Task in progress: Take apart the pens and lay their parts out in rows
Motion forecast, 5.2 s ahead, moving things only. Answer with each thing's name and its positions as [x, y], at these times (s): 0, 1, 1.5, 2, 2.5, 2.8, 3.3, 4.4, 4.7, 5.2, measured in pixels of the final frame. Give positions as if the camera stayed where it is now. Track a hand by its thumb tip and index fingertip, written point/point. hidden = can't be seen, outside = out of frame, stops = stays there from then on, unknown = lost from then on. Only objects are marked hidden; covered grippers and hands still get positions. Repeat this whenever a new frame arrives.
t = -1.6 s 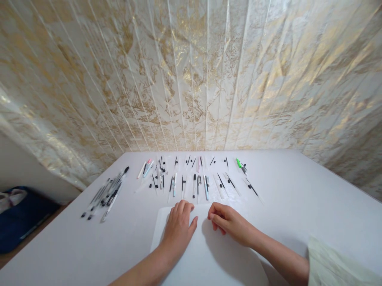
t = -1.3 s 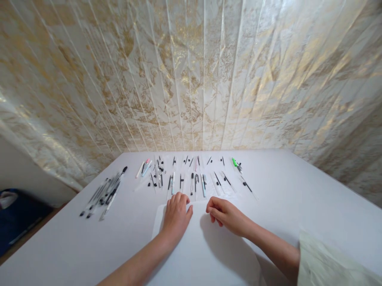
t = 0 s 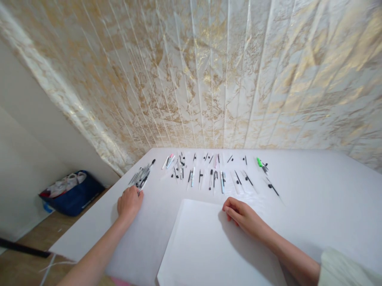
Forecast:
grey pen barrel: [142, 185] [239, 178] [242, 178] [246, 175] [244, 177] [245, 176] [244, 176] [247, 173] [248, 173] [259, 168]
black ink refill: hidden hidden hidden hidden hidden hidden hidden [232, 172] [234, 172] [220, 158]
left hand: [140, 191]/[137, 194] [232, 187]/[234, 194] [236, 189]/[237, 201] [234, 191]/[233, 193] [230, 187]/[230, 197] [232, 187]/[230, 192] [229, 185]/[230, 195] [228, 183]/[229, 191] [225, 181]/[227, 189] [207, 161]/[207, 165]
right hand: [224, 207]/[226, 214] [236, 177]/[233, 185] [236, 180]/[236, 190] [248, 172]/[245, 180] [241, 178]/[237, 185] [242, 177]/[238, 184] [242, 177]/[238, 184] [244, 176]/[239, 181] [244, 175]/[240, 180] [255, 169]/[251, 172]

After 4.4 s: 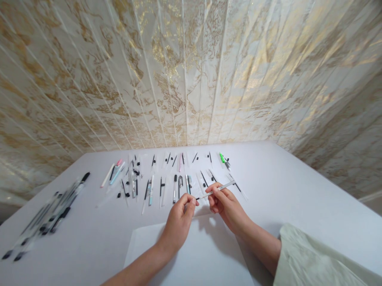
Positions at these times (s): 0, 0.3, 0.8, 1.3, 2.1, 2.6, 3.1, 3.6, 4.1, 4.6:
grey pen barrel: [218, 189] [219, 189] [232, 181] [236, 178] [240, 204] stops
black ink refill: [202, 198] [203, 196] [184, 175] [187, 180] [201, 193] [210, 204] [230, 213] [242, 216] [248, 221] [248, 221]
small silver pen tip: hidden hidden hidden hidden hidden hidden [184, 194] [190, 200] [212, 198] [232, 197]
left hand: [196, 198]/[197, 207] [192, 196]/[195, 204] [168, 174]/[168, 178] [170, 175]/[170, 181] [183, 185]/[183, 191] [191, 192]/[190, 200] [193, 194]/[192, 200] [199, 200]/[197, 207] [224, 233]/[220, 249] [217, 233]/[218, 236]
right hand: [213, 187]/[208, 193] [213, 186]/[209, 192] [225, 178]/[220, 180] [236, 173]/[225, 166] [242, 207]/[234, 205] [227, 211]/[221, 209] [241, 225]/[239, 228] [248, 224]/[251, 229] [218, 243]/[214, 242] [236, 204]/[234, 206]

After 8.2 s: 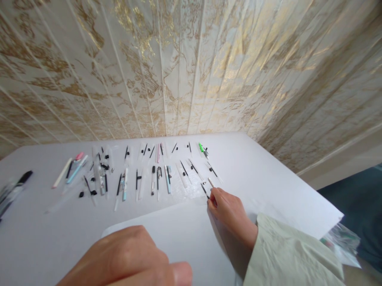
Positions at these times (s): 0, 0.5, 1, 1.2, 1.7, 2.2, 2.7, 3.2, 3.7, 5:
clear pen with black end plug: hidden hidden hidden hidden hidden hidden [153, 179] [200, 204] [195, 216] [197, 223]
clear pen cap: hidden hidden hidden hidden hidden hidden [163, 164] [188, 186] [185, 193] [185, 195]
right hand: [214, 201]/[214, 203] [216, 198]/[217, 201] [221, 188]/[225, 194] [200, 201]/[204, 206] [172, 230]/[174, 238] [174, 229]/[174, 236] [182, 195]/[177, 194] [186, 188]/[186, 199] [184, 192]/[190, 210] [185, 192]/[191, 214]

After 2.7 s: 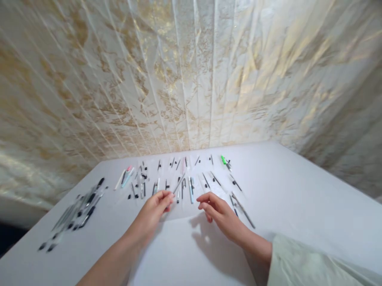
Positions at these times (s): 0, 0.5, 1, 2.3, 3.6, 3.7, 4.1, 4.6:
clear pen with black end plug: [178, 187] [220, 214] [215, 225] [216, 232] [217, 192] [217, 195] [218, 204] [220, 203]
clear pen cap: [186, 174] [208, 196] [205, 202] [205, 204] [200, 202] hidden hidden hidden
left hand: [173, 194]/[173, 200] [205, 193]/[209, 196] [203, 197]/[214, 198] [204, 198]/[216, 204] [201, 203]/[199, 210] [203, 204]/[203, 211] [207, 209]/[209, 219] [214, 213]/[217, 222]
right hand: [203, 203]/[198, 203] [205, 197]/[206, 207] [204, 200]/[210, 219] [205, 201]/[211, 223] [227, 183]/[209, 192] [218, 187]/[208, 198] [212, 192]/[213, 213] [211, 195]/[216, 219]

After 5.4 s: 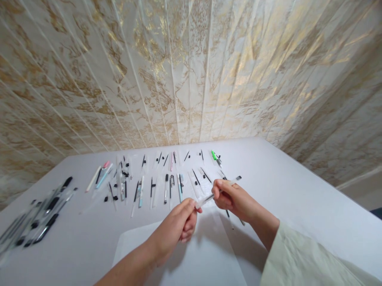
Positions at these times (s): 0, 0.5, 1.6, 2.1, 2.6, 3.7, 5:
clear pen with black end plug: [220, 190] [226, 182] [229, 177] [230, 176] [228, 179] [218, 185] [216, 188]
clear pen cap: [198, 205] [193, 205] hidden hidden [211, 214] hidden hidden
left hand: [197, 201]/[201, 215] [196, 203]/[197, 207] [212, 198]/[216, 199] [208, 204]/[215, 203] [209, 230]/[211, 214] [203, 194]/[203, 189] [201, 199]/[197, 206]
right hand: [215, 182]/[215, 198] [220, 173]/[218, 186] [225, 169]/[219, 178] [225, 169]/[220, 178] [222, 172]/[217, 181] [216, 178]/[214, 183] [214, 182]/[215, 188]

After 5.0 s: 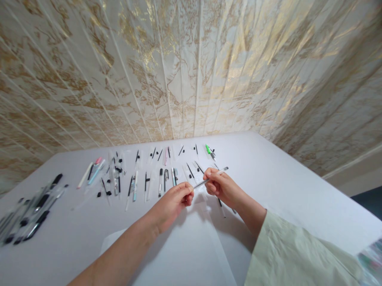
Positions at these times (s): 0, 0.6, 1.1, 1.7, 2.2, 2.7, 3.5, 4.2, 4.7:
clear pen with black end plug: [208, 180] [216, 172] [214, 173] [209, 178] [201, 177] [198, 176] [197, 178] [199, 178] [196, 181]
left hand: [193, 190]/[190, 197] [196, 195]/[196, 200] [199, 197]/[201, 200] [195, 190]/[194, 187] [191, 187]/[190, 191] [187, 185]/[188, 184] [188, 185]/[188, 185] [188, 181]/[188, 194] [190, 187]/[186, 191]
right hand: [206, 174]/[207, 180] [212, 167]/[212, 171] [210, 169]/[211, 173] [206, 173]/[206, 178] [210, 167]/[205, 174] [213, 164]/[212, 173] [213, 164]/[219, 177] [214, 164]/[220, 176] [211, 167]/[215, 177]

